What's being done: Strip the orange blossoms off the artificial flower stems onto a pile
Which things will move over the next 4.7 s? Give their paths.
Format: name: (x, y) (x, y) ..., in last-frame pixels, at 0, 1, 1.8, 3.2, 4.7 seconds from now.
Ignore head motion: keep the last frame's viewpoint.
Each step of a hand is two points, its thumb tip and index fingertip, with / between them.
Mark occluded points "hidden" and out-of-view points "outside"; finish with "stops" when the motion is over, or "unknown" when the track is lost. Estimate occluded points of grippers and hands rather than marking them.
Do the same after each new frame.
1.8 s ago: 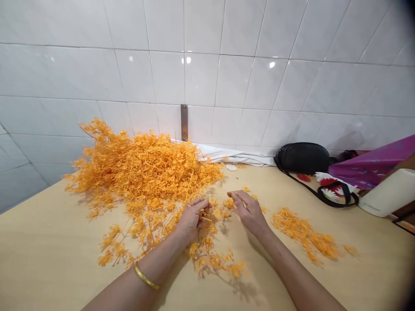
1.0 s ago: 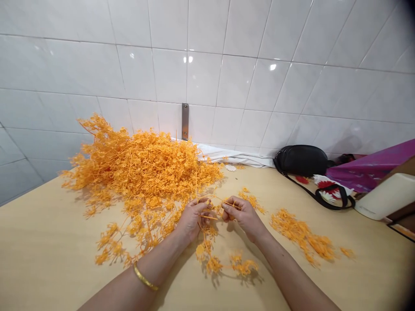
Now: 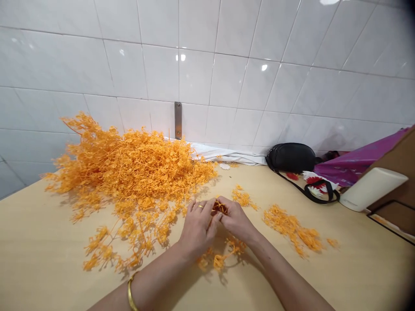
orange artificial flower stem: (219, 257) (199, 259) (198, 260) (192, 262) (199, 279)
left hand: (218, 214)/(221, 202) (210, 210)/(208, 220) (209, 206)/(209, 215) (207, 198)/(196, 207) (217, 231)/(232, 234)
right hand: (217, 211)/(218, 212) (232, 191)/(230, 189) (212, 210)/(214, 217) (215, 220)/(208, 209) (228, 196)/(225, 196)

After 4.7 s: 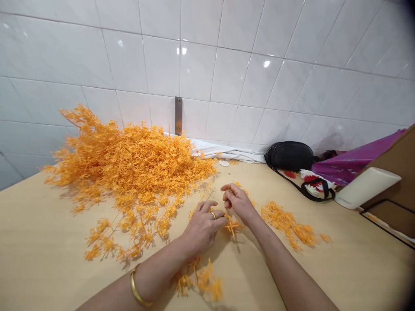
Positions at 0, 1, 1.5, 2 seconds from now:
orange artificial flower stem: (198, 270) (202, 258) (219, 246) (231, 241)
left hand: (216, 226)/(231, 228) (204, 196)/(206, 192) (207, 197)/(207, 208) (219, 212)/(215, 218)
right hand: (227, 192)/(224, 192) (216, 226)/(221, 224) (221, 207)/(219, 206) (218, 198)/(219, 196)

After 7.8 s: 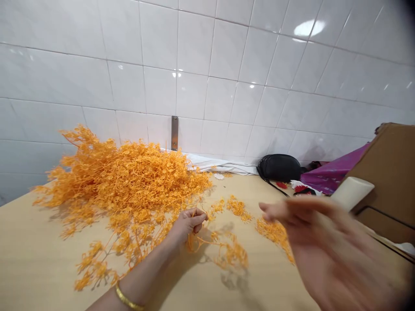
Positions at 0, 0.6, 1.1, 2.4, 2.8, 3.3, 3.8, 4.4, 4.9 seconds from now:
orange artificial flower stem: (211, 242) (205, 248) (201, 243) (223, 259) (220, 260) (223, 265) (216, 257) (199, 265) (199, 260)
left hand: (208, 216)/(206, 221) (214, 219)/(212, 222) (211, 219)/(210, 220) (215, 222)/(212, 228) (212, 222)/(210, 231) (215, 222)/(212, 230) (210, 221)/(208, 228) (191, 206)/(196, 202) (187, 203)/(194, 200)
right hand: (282, 210)/(272, 198) (212, 217)/(213, 221) (233, 205)/(232, 200) (219, 214)/(219, 220) (238, 203)/(240, 205) (218, 212)/(223, 223) (244, 200)/(244, 211) (243, 206)/(241, 209) (219, 212)/(221, 227)

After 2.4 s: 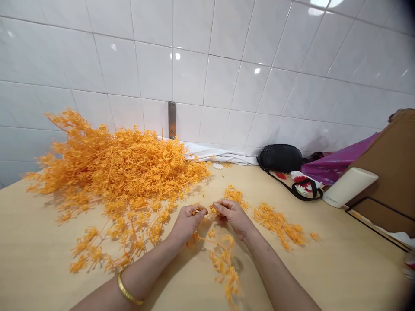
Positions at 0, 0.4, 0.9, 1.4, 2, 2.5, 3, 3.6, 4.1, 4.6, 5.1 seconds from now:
orange artificial flower stem: (217, 245) (215, 247) (217, 251) (211, 243) (194, 250) (194, 246) (196, 243) (206, 246) (210, 243) (222, 226) (218, 229)
left hand: (211, 210)/(208, 216) (208, 210)/(206, 218) (210, 210)/(208, 217) (206, 209)/(203, 216) (187, 194)/(193, 191) (184, 191)/(191, 188) (180, 189)/(188, 187) (176, 188)/(182, 191) (188, 193)/(187, 188) (196, 197)/(193, 204) (214, 201)/(211, 208)
right hand: (215, 202)/(216, 208) (236, 192)/(237, 194) (214, 200)/(219, 211) (242, 189)/(241, 200) (240, 195)/(238, 197) (215, 201)/(217, 215) (211, 207)/(201, 210) (218, 206)/(219, 208) (200, 224)/(202, 226) (219, 197)/(215, 203) (222, 196)/(216, 201)

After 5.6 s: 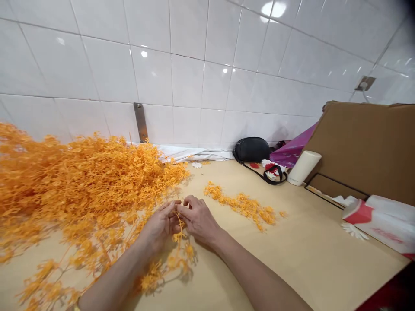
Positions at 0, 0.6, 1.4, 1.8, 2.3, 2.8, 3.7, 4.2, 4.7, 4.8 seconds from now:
orange artificial flower stem: (180, 246) (196, 241) (192, 229) (185, 228) (196, 211) (195, 221) (199, 215) (196, 212) (193, 225) (193, 226)
left hand: (178, 203)/(180, 203) (174, 200)/(174, 214) (165, 196)/(167, 209) (180, 201)/(180, 201) (184, 212)/(183, 211) (175, 207)/(175, 202) (191, 210)/(203, 217) (194, 221)/(193, 194) (184, 217)/(188, 222) (184, 217)/(188, 223)
right hand: (184, 216)/(176, 211) (210, 186)/(203, 197) (188, 204)/(185, 196) (186, 207)/(186, 216) (215, 186)/(213, 189) (208, 186)/(204, 198) (206, 199)/(209, 201) (200, 204)/(201, 207) (199, 197)/(198, 204) (198, 197)/(197, 203)

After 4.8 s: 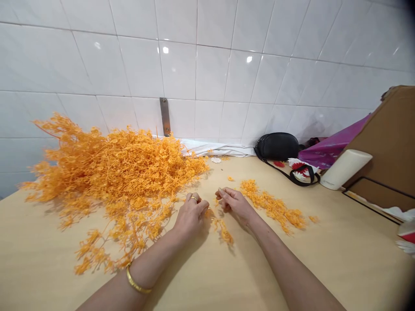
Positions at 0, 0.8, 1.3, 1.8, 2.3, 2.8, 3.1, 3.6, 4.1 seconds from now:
orange artificial flower stem: (213, 219) (211, 195) (213, 209) (215, 207) (203, 199) (208, 196) (216, 204) (220, 213) (225, 217)
left hand: (205, 209)/(208, 216) (200, 202)/(198, 214) (201, 205)/(202, 214) (206, 207)/(203, 217) (201, 196)/(199, 208) (205, 201)/(198, 212) (202, 204)/(195, 216) (204, 207)/(203, 209) (218, 222)/(228, 200)
right hand: (220, 192)/(218, 198) (227, 196)/(225, 188) (206, 206)/(209, 206) (219, 197)/(224, 202) (213, 205)/(213, 199) (214, 198)/(215, 205) (237, 194)/(234, 195) (216, 209)/(220, 209) (222, 200)/(222, 205)

